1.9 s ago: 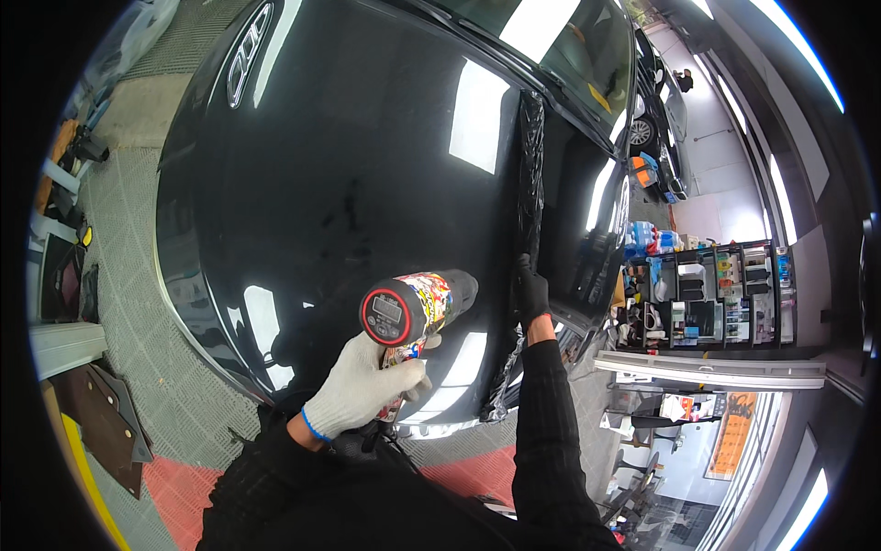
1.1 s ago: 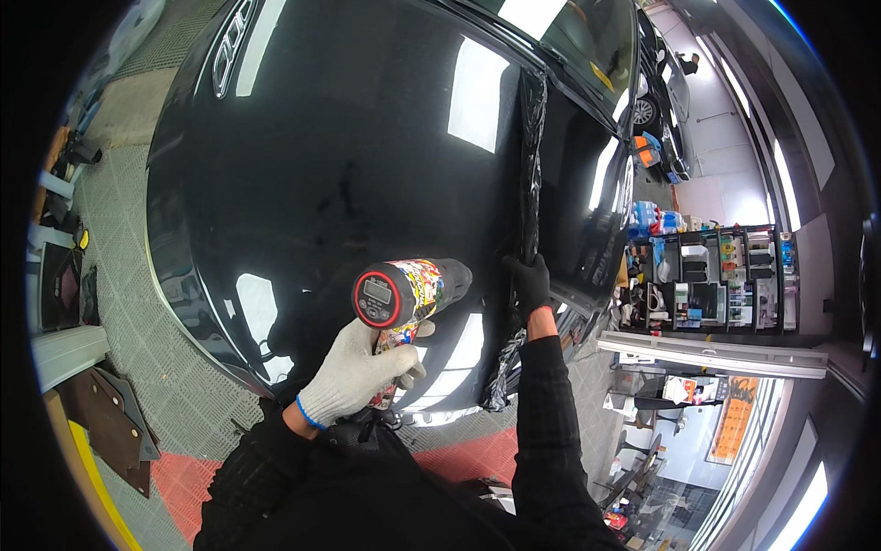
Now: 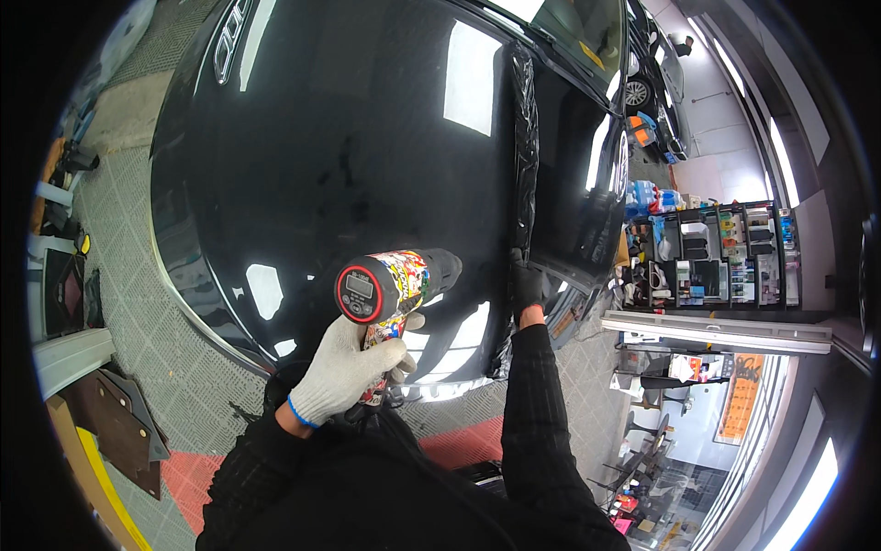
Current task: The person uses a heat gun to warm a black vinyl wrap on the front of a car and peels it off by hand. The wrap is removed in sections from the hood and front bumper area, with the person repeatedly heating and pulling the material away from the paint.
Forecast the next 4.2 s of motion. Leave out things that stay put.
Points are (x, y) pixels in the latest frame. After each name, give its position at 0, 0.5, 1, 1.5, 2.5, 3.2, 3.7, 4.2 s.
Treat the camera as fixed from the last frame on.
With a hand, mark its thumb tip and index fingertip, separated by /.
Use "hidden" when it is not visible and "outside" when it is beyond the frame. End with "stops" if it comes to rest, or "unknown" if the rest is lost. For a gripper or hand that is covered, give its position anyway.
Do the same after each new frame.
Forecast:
sticker-covered heat gun: (395, 282) (397, 286) (389, 287) (383, 281) (384, 284) (380, 307) (378, 311) (385, 298)
crumpled black vinyl wrap: (526, 196) (526, 194) (514, 181) (518, 183) (506, 192) (520, 197) (519, 198) (505, 197)
left hand: (396, 349)/(409, 314) (396, 354)/(410, 320) (392, 351)/(406, 320) (385, 348)/(397, 314) (383, 346)/(397, 320) (375, 372)/(392, 341) (371, 375)/(395, 355) (372, 361)/(394, 342)
right hand: (511, 248)/(508, 268) (510, 248)/(507, 270) (497, 270)/(509, 274) (508, 288)/(509, 287) (500, 315)/(512, 312) (502, 321)/(507, 319) (496, 322)/(504, 321) (490, 328)/(503, 320)

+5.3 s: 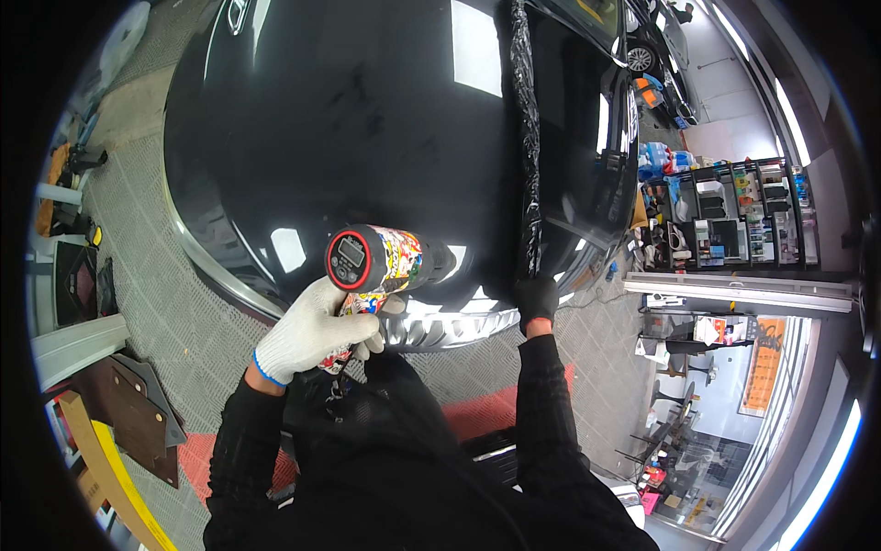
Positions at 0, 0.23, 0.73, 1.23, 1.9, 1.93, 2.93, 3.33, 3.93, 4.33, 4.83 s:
sticker-covered heat gun: (387, 260) (380, 272) (382, 284) (389, 302) (377, 346) (377, 346) (411, 350) (413, 336) (384, 348) (371, 361) (371, 358)
crumpled black vinyl wrap: (531, 142) (532, 138) (530, 144) (521, 147) (518, 154) (518, 153) (492, 128) (507, 147) (517, 165) (515, 166) (532, 171)
left hand: (368, 321)/(390, 290) (362, 333)/(384, 307) (365, 343)/(386, 323) (380, 362)/(392, 333) (383, 397)/(394, 365) (383, 397)/(394, 366) (421, 402)/(430, 377) (426, 391)/(434, 362) (393, 403)/(398, 364) (388, 417)/(392, 383) (372, 405)/(381, 379)
right hand: (520, 277)/(524, 279) (522, 277)/(527, 278) (514, 279)/(528, 279) (513, 294)/(517, 283) (524, 290)/(532, 267) (509, 294)/(524, 269) (481, 203)/(502, 191) (494, 222)/(504, 234) (498, 303)/(502, 294) (508, 291)/(506, 285) (516, 287)/(521, 279)

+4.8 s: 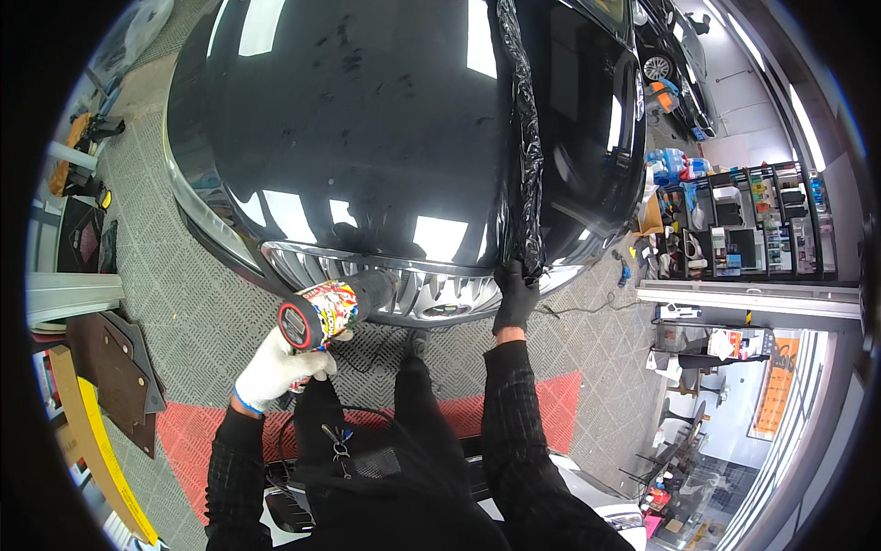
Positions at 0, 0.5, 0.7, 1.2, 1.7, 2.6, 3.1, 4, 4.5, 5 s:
sticker-covered heat gun: (330, 307) (381, 347) (381, 349) (387, 359) (389, 359) (386, 352) (383, 354) (391, 359) (385, 348) (386, 351)
crumpled black vinyl wrap: (530, 138) (514, 140) (515, 141) (519, 145) (519, 146) (513, 157) (511, 156) (517, 147) stops
left hand: (324, 362)/(340, 335) (381, 394)/(396, 364) (385, 395)/(397, 365) (391, 403)/(401, 377) (392, 403)/(400, 377) (393, 397)/(398, 374) (390, 398)/(392, 381) (393, 406)/(397, 374) (390, 395)/(398, 367) (389, 396)/(400, 367)
right hand: (511, 261)/(518, 255) (504, 262)/(505, 259) (502, 269)/(505, 257) (509, 260)/(509, 255) (506, 265)/(505, 263) (494, 268)/(496, 267) (496, 266)/(504, 263) (505, 258)/(514, 245) (490, 253)/(503, 247) (502, 250)/(510, 239)

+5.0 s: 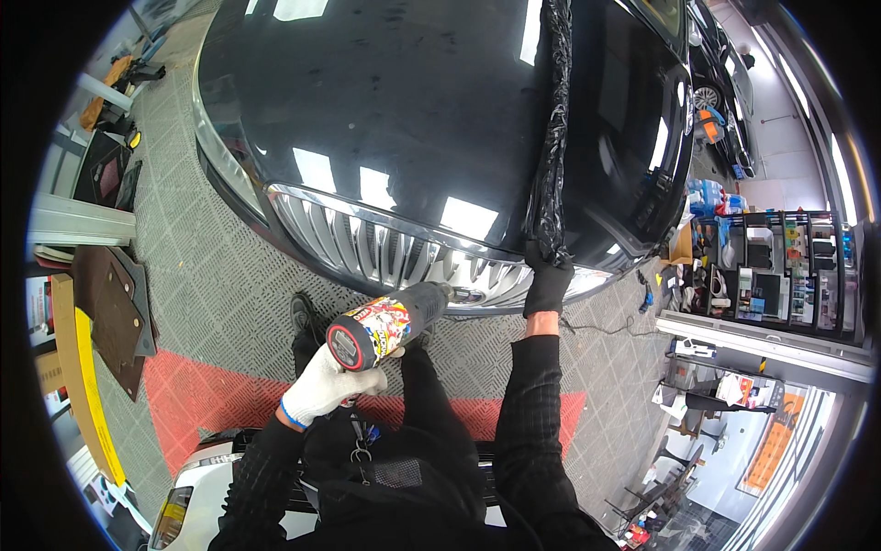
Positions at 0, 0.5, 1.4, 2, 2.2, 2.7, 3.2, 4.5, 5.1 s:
sticker-covered heat gun: (383, 325) (370, 326) (371, 320) (383, 300) (386, 298) (396, 285) (428, 279) (411, 262) (415, 249)
crumpled black vinyl wrap: (556, 131) (561, 128) (559, 121) (561, 106) (562, 103) (566, 104) (567, 99) (569, 91) (561, 88)
left hand: (376, 377)/(395, 347) (369, 379)/(387, 345) (370, 373)/(384, 338) (377, 359)/(393, 323) (376, 352)/(389, 316) (383, 340)/(392, 312) (423, 350)/(425, 322) (406, 336)/(408, 301) (408, 317)/(410, 294)
right hand: (529, 243)/(539, 233) (530, 246)/(539, 233) (528, 250)/(534, 238) (533, 263)/(562, 237) (534, 211)/(539, 212) (529, 217)/(531, 218) (524, 222)/(524, 220) (530, 211)/(529, 205) (527, 193)/(532, 191)

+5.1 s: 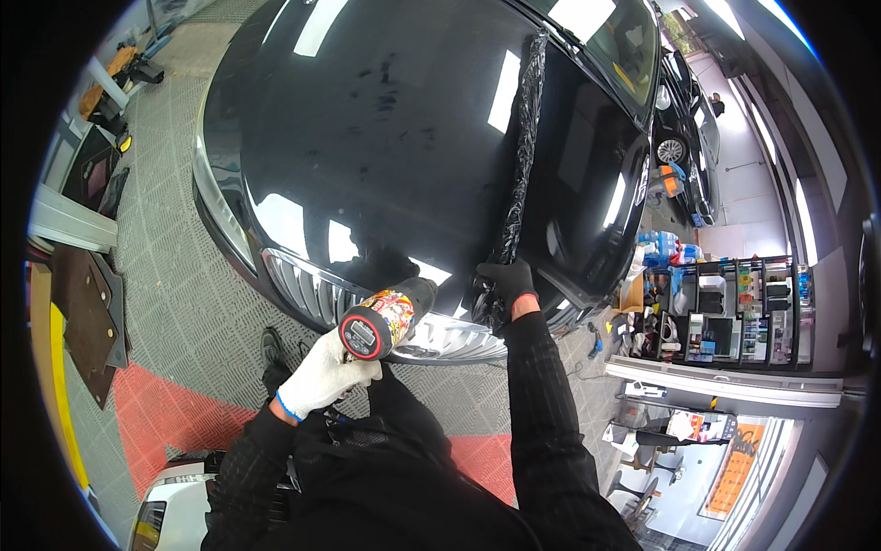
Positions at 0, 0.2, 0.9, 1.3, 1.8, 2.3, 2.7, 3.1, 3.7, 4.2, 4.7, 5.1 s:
sticker-covered heat gun: (385, 317) (385, 320) (360, 325) (355, 319) (355, 332) (361, 347) (359, 352) (343, 335) (333, 359) (337, 364) (341, 347) (343, 360)
crumpled black vinyl wrap: (523, 168) (528, 167) (532, 170) (525, 174) (525, 170) (528, 180) (528, 174) (526, 174) (523, 177) (524, 178) (520, 184) (513, 184)
left hand: (379, 371)/(380, 353) (379, 375)/(379, 356) (358, 382)/(363, 356) (351, 377)/(354, 360) (351, 388)/(353, 363) (354, 404)/(361, 376) (350, 406)/(362, 379) (334, 392)/(348, 363) (331, 416)/(333, 393) (332, 420)/(334, 391) (332, 402)/(341, 373) (338, 416)/(344, 381)
right hand: (482, 262)/(487, 259) (487, 262)/(488, 257) (493, 267)/(489, 262) (487, 281)/(486, 266) (475, 299)/(478, 293) (483, 290)/(481, 283) (487, 288)/(486, 286) (482, 298)/(480, 292) (480, 288)/(480, 290) (481, 291)/(478, 291) (473, 320)/(472, 299) (468, 314)/(467, 287)

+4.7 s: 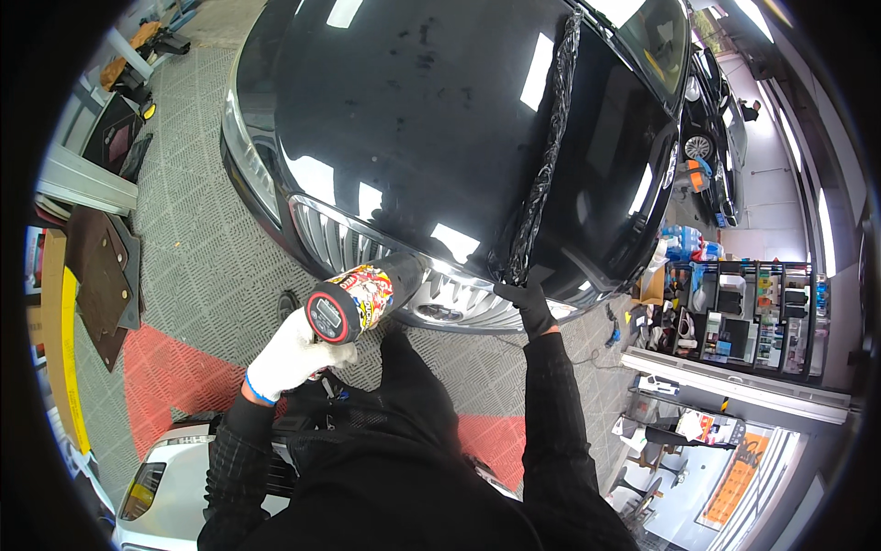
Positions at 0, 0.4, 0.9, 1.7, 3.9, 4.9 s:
sticker-covered heat gun: (362, 296) (362, 311) (368, 321) (385, 349) stops
left hand: (347, 353)/(360, 324) (353, 370)/(362, 334) (350, 375)/(363, 345) (369, 401)/(371, 383) (368, 399)/(376, 355) (367, 399)/(373, 355)
right hand: (498, 285)/(497, 264) (492, 280)/(492, 253) (497, 294)/(507, 261) (502, 269)/(511, 257) stops

